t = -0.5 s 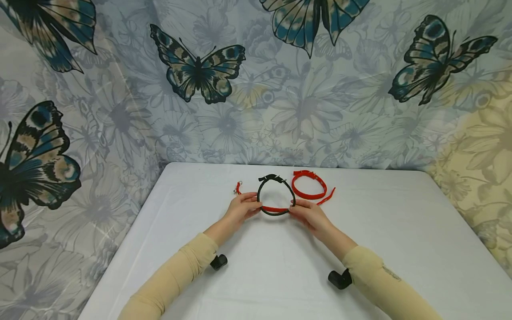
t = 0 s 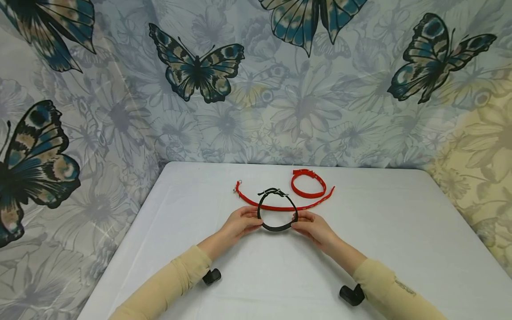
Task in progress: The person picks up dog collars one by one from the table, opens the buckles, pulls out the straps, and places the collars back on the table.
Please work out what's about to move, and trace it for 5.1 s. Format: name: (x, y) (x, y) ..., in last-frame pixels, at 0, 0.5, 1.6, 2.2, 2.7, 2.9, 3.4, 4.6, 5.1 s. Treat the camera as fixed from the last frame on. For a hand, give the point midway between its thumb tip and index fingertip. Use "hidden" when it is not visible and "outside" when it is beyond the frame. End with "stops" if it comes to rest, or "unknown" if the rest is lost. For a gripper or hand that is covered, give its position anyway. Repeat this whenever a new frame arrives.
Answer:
black dog collar: (278, 211) (276, 220) (277, 223) stops
left hand: (268, 215) (267, 228) (268, 230) (268, 229) (267, 227) stops
right hand: (300, 220) (299, 230) (302, 230) (303, 230) (303, 230) (303, 229) (304, 225) (303, 226) (299, 222)

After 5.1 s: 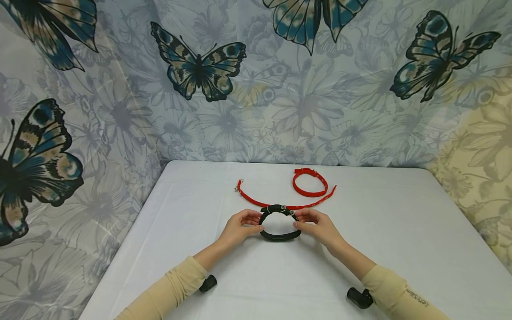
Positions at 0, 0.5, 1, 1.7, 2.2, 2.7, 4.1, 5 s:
left hand: (270, 223) (271, 219) (272, 218) (274, 218) (278, 214) (281, 214) (284, 218) (283, 220)
right hand: (301, 221) (301, 221) (301, 220) (297, 216) (296, 217) (296, 217) (290, 218) (287, 218)

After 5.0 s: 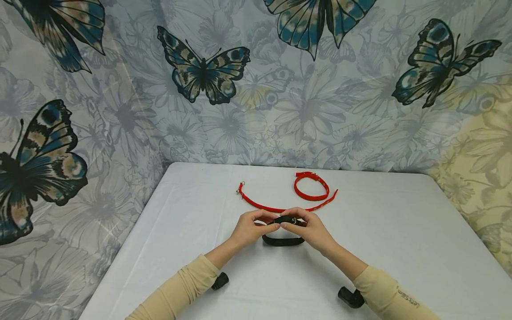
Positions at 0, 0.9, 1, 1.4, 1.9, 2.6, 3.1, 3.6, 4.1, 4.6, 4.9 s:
black dog collar: (284, 231) (284, 233) (284, 235) (279, 239) (276, 242) (277, 247) (276, 248) (275, 249) (270, 248) (272, 253) (271, 253)
left hand: (285, 223) (285, 223) (285, 222) (284, 222) (285, 222) (285, 227) (291, 231) (290, 231) (286, 226) (287, 231) (288, 233)
right hand: (289, 221) (293, 214) (293, 213) (294, 210) (300, 211) (298, 213) (294, 216) (295, 215) (294, 215) (291, 219) (290, 220)

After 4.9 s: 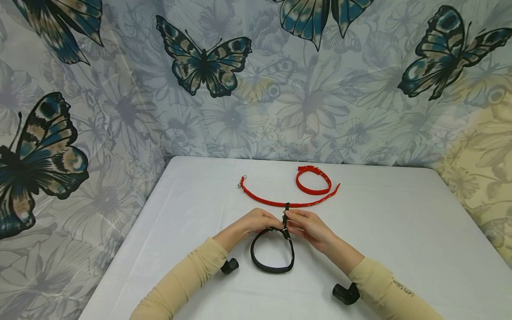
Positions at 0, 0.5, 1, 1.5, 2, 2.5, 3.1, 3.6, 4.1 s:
left hand: (290, 228) (290, 227) (290, 223) (284, 220) (282, 219) (281, 219) (278, 217) (281, 220) (277, 217)
right hand: (292, 214) (294, 213) (296, 212) (295, 232) (293, 231) (292, 229) stops

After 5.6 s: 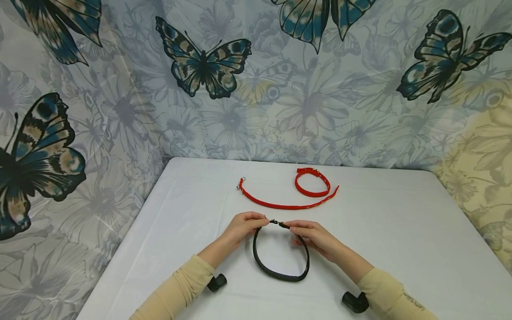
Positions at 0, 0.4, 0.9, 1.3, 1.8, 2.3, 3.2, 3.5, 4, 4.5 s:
black dog collar: (282, 252) (281, 255) (282, 255) (285, 246) (286, 233) stops
left hand: (275, 221) (272, 224) (262, 220) (247, 210) (239, 209) (239, 212) (243, 209) (242, 206) (256, 201) (289, 189)
right hand: (294, 228) (301, 227) (323, 219) (342, 214) (352, 214) (349, 221) (352, 222) (349, 222) (343, 209) (344, 189)

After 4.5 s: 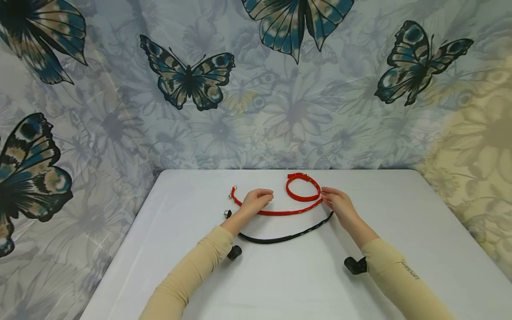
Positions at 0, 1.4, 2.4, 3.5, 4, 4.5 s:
red dog collar: (303, 187) (300, 188) (280, 206) (273, 252) (273, 259) (273, 261)
left hand: (279, 194) (293, 186) (271, 209) (261, 260) (260, 268) (261, 269)
right hand: (332, 191) (323, 185) (306, 205) (298, 260) (297, 266) (296, 267)

